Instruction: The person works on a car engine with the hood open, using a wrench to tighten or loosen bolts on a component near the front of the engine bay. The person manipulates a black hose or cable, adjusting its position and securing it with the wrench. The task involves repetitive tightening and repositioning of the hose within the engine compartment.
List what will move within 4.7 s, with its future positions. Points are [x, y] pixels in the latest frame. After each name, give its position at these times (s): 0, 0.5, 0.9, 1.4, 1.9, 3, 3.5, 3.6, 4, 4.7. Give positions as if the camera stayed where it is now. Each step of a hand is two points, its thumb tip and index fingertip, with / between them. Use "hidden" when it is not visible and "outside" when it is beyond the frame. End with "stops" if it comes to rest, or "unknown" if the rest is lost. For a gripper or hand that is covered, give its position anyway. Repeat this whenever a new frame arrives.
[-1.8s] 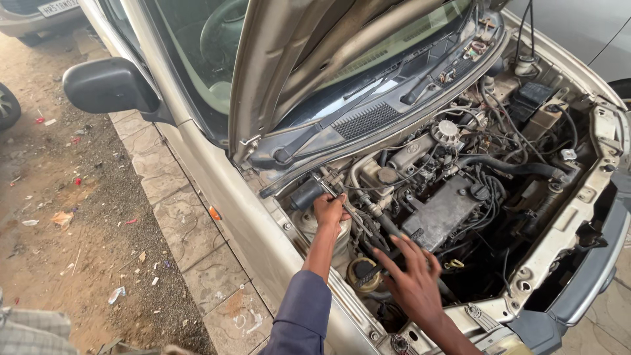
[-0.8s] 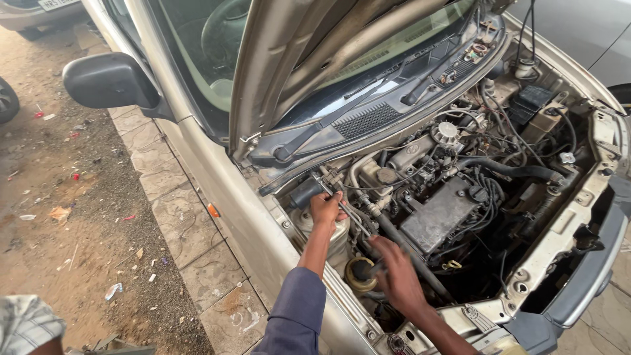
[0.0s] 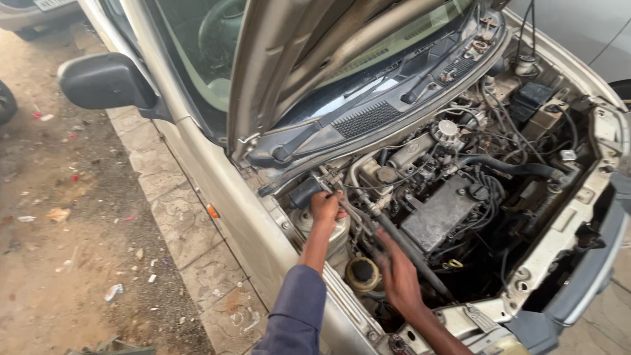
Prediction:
right hand: [380, 253]/[381, 228] [389, 287]/[380, 265] [386, 254]/[388, 242] [382, 282]/[368, 258] [397, 258]/[428, 238] [380, 289]/[378, 262] [389, 241]/[380, 243] [396, 246]/[402, 245] [409, 274]/[367, 256] [387, 271]/[369, 244]

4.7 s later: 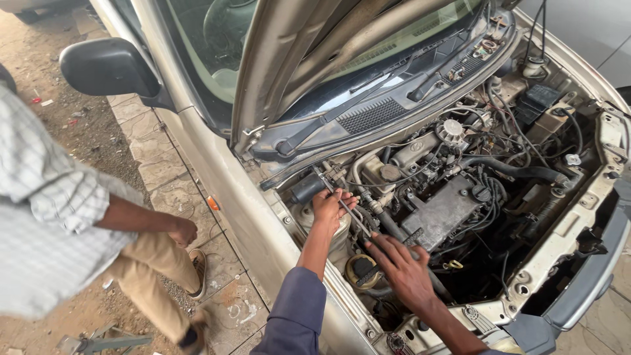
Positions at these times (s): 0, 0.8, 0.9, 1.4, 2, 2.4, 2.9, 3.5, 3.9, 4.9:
right hand: [387, 270]/[370, 242] [387, 252]/[372, 227] [382, 253]/[372, 228] [383, 235]/[359, 234] [382, 263]/[370, 232] [383, 248]/[379, 242] [387, 261]/[376, 229] [385, 273]/[395, 246] [374, 249]/[379, 223] [392, 246]/[400, 240]

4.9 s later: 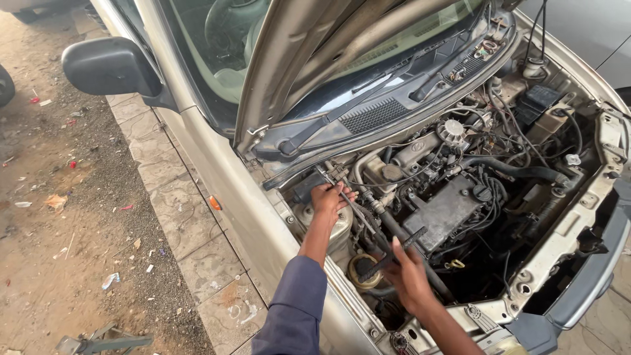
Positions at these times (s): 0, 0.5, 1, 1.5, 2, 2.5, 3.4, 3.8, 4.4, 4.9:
right hand: [393, 246]/[402, 240] [395, 266]/[387, 251] [404, 235]/[403, 230] [408, 261]/[366, 243] [384, 238]/[381, 231] [384, 279]/[371, 261] [392, 268]/[378, 245] [384, 244]/[376, 242] [407, 225]/[390, 221] [391, 262]/[402, 236]

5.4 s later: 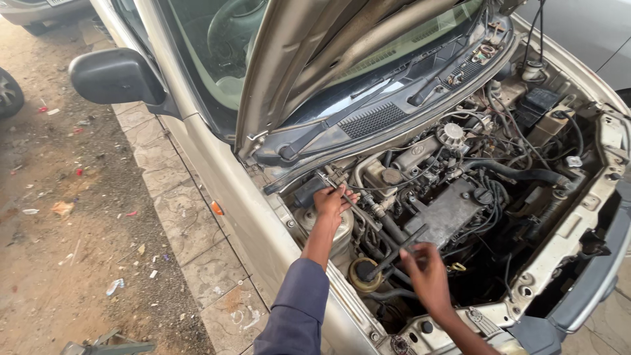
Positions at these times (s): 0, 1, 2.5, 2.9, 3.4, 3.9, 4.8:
left hand: [344, 182]/[347, 185] [343, 182]/[345, 185] [343, 181]/[344, 184] [342, 182]/[345, 184] [342, 178]/[347, 181] [364, 221]/[383, 220] [383, 225]/[402, 234]
right hand: [402, 252]/[412, 248] [389, 261]/[381, 228] [406, 259]/[371, 242] [388, 267]/[368, 223] [399, 257]/[383, 233] [394, 263]/[377, 234] [367, 266]/[349, 244]

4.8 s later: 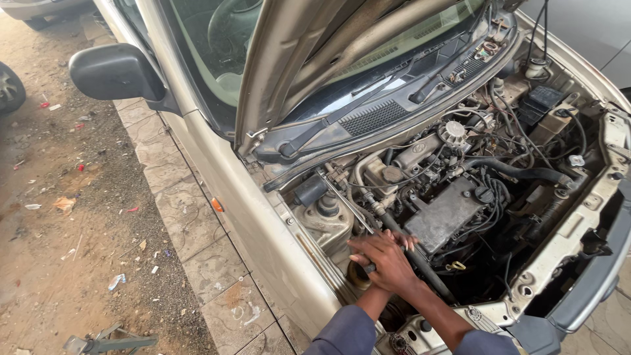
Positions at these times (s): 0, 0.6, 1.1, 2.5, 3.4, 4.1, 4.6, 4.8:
left hand: [383, 223]/[402, 232] [381, 239]/[399, 234] [383, 246]/[393, 262] [379, 244]/[379, 275] [379, 238]/[371, 271] [380, 251]/[361, 278] [387, 274]/[367, 278] [379, 272]/[368, 252]
right hand: [367, 264]/[348, 242] [385, 223]/[379, 217] [394, 233]/[383, 249] [378, 241]/[402, 244] [389, 223]/[404, 238] [392, 226]/[398, 239] [388, 227]/[394, 243] [380, 240]/[389, 242]

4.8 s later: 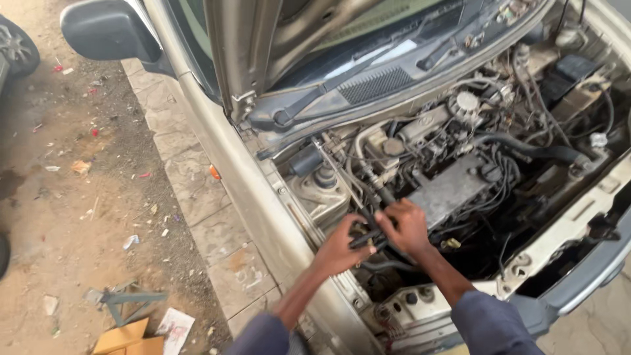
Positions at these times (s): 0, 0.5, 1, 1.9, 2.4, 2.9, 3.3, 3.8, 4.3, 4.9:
T-handle socket wrench with black grip: [351, 190] [349, 193] [349, 189] [348, 189] [350, 185] [353, 184] [359, 183] [361, 182] [362, 181] [358, 185]
left hand: [372, 246]/[364, 226] [334, 231]/[360, 241] [341, 231]/[360, 243] [356, 230]/[360, 258] [385, 206]/[385, 232] [410, 194]/[403, 222] [439, 177]/[426, 205] [443, 183]/[431, 193] [435, 197]/[429, 195] [426, 209]/[419, 206]
right hand: [376, 214]/[386, 216] [382, 236]/[383, 227] [386, 237]/[390, 228] [376, 237]/[389, 233] [378, 226]/[380, 224] [392, 218]/[390, 222] [397, 213]/[395, 208] [392, 212]/[384, 207] [396, 218]/[384, 213] [389, 224]/[371, 218]

